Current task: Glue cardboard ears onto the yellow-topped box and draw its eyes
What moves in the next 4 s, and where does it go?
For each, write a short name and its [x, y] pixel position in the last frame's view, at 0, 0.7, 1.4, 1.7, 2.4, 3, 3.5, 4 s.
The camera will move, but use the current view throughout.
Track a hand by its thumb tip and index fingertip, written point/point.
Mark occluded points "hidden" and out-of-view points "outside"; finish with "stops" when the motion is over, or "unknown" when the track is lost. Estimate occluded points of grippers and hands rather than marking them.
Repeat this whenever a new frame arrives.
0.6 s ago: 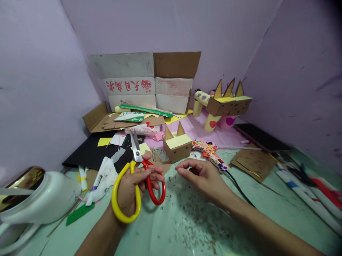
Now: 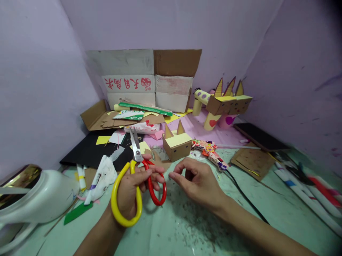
scissors with yellow and red handles: [138, 163] [128, 165] [126, 164] [127, 163] [126, 164] [126, 165] [132, 166] [131, 165]
tiny cardboard piece: [169, 175] [174, 171] [177, 167] [178, 167] hidden hidden [183, 170] hidden
left hand: [156, 170]/[149, 155] [147, 164]/[139, 158] [145, 166]/[138, 157] [147, 166]/[139, 156] [144, 164]/[139, 157] [144, 163]/[140, 158] [149, 167]/[143, 160] [149, 168]/[142, 159]
right hand: [173, 171]/[175, 175] [175, 174]/[172, 176] [176, 166]/[180, 170] [176, 165]/[180, 169] [177, 174]/[175, 177] [175, 176]/[173, 178] [186, 171]/[187, 175] [176, 176]/[162, 172]

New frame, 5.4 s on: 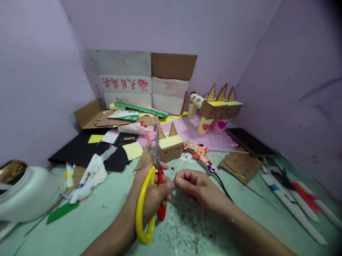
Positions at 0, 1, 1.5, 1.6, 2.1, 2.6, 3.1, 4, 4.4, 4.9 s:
scissors with yellow and red handles: [156, 172] [160, 173] [156, 171] [155, 171] [155, 172] [157, 174] [157, 174] [160, 172] [168, 185] [169, 186]
tiny cardboard piece: [175, 180] [175, 186] [181, 178] [183, 180] [174, 187] [175, 188] [175, 188] [185, 174] [194, 170] hidden
left hand: [176, 181]/[165, 168] [180, 183]/[168, 169] [176, 181]/[164, 166] [176, 180]/[163, 166] [176, 180]/[165, 167] [176, 180]/[167, 168] [175, 182]/[168, 169] [168, 177]/[168, 166] [165, 198]/[178, 171] [164, 199]/[177, 174]
right hand: [174, 178]/[178, 185] [181, 186]/[177, 191] [183, 178]/[186, 188] [184, 177]/[189, 187] [174, 187]/[171, 189] [175, 188]/[174, 192] [175, 188]/[174, 191] [183, 174]/[185, 178] [194, 167]/[195, 172] [193, 172]/[188, 173]

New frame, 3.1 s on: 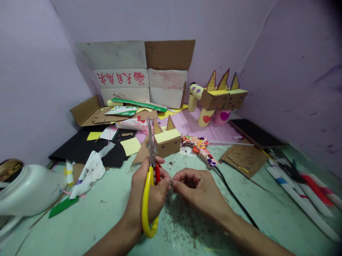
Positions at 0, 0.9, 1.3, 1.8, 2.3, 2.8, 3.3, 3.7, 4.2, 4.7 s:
scissors with yellow and red handles: [152, 169] [155, 167] [164, 180] [166, 181] [165, 182] [165, 183] [165, 183] [164, 181] [155, 173] [157, 177]
tiny cardboard piece: [171, 183] [181, 168] [190, 165] hidden hidden hidden hidden hidden [185, 164] [187, 164]
left hand: [171, 177]/[164, 164] [163, 172]/[164, 161] [160, 193]/[174, 165] [160, 194]/[174, 169] [160, 191]/[174, 175] [162, 189]/[173, 174] [161, 189]/[174, 177] [162, 189]/[172, 179] [154, 181]/[161, 175] [153, 184]/[158, 179]
right hand: [171, 183]/[171, 186] [179, 169]/[181, 173] [190, 161]/[191, 166] [189, 166]/[184, 168] [189, 167]/[185, 171] [191, 167]/[193, 173] [191, 168]/[193, 174] [187, 165]/[190, 171] [185, 165]/[184, 167] [187, 162]/[189, 170]

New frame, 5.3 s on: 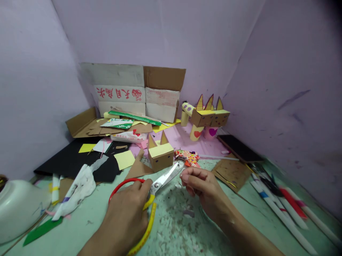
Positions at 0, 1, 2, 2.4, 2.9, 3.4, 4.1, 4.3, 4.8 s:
scissors with yellow and red handles: [152, 193] [158, 197] [152, 193] [153, 193] [160, 198] [159, 198] [159, 199] [158, 199] [156, 195]
left hand: [139, 205]/[151, 191] [155, 207]/[164, 191] [152, 198]/[157, 179] [150, 202]/[158, 179] [152, 215]/[164, 184] [151, 208]/[162, 183] [153, 208]/[164, 185] [154, 209]/[165, 185] [155, 205]/[166, 184]
right hand: [181, 177]/[181, 180] [179, 173]/[183, 185] [182, 173]/[182, 180] [181, 174]/[183, 183] [183, 178]/[180, 180] [183, 181]/[183, 188] [183, 180]/[185, 189] [181, 179]/[184, 188] [182, 172]/[184, 183]

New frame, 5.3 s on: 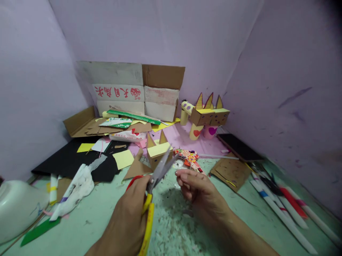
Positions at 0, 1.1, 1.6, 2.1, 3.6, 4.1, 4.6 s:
scissors with yellow and red handles: [149, 191] [144, 188] [145, 193] hidden [159, 199] [159, 200] [147, 192]
tiny cardboard piece: [176, 174] [164, 202] [166, 197] hidden hidden hidden [177, 179]
left hand: [150, 198]/[156, 184] [159, 203]/[155, 189] [154, 201]/[157, 188] unknown
right hand: [180, 176]/[176, 176] [163, 204]/[165, 209] [164, 197]/[168, 203] [179, 177]/[183, 182] [176, 180]/[180, 187] [175, 180]/[178, 187] [176, 176]/[180, 187]

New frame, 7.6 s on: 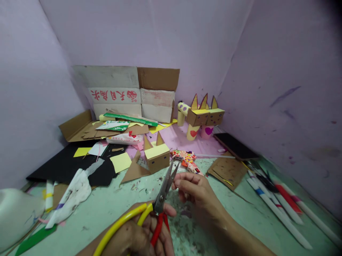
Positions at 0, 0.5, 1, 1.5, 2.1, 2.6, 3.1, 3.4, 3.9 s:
scissors with yellow and red handles: [157, 208] [157, 207] [154, 207] [153, 205] [154, 211] [149, 204] [156, 201] stops
left hand: [161, 211]/[181, 218] [164, 235]/[168, 204] [154, 228]/[162, 197] [156, 230]/[164, 202] [150, 233]/[166, 208] [154, 214]/[161, 197] [144, 215]/[158, 180] [140, 213]/[157, 179] [139, 215]/[158, 183]
right hand: [174, 182]/[173, 185] [173, 178]/[173, 186] [177, 183]/[172, 183] [174, 179]/[173, 182] [176, 181]/[176, 188] [177, 176]/[177, 182] [176, 180]/[175, 184] [172, 185]/[173, 188] [171, 189]/[175, 190]

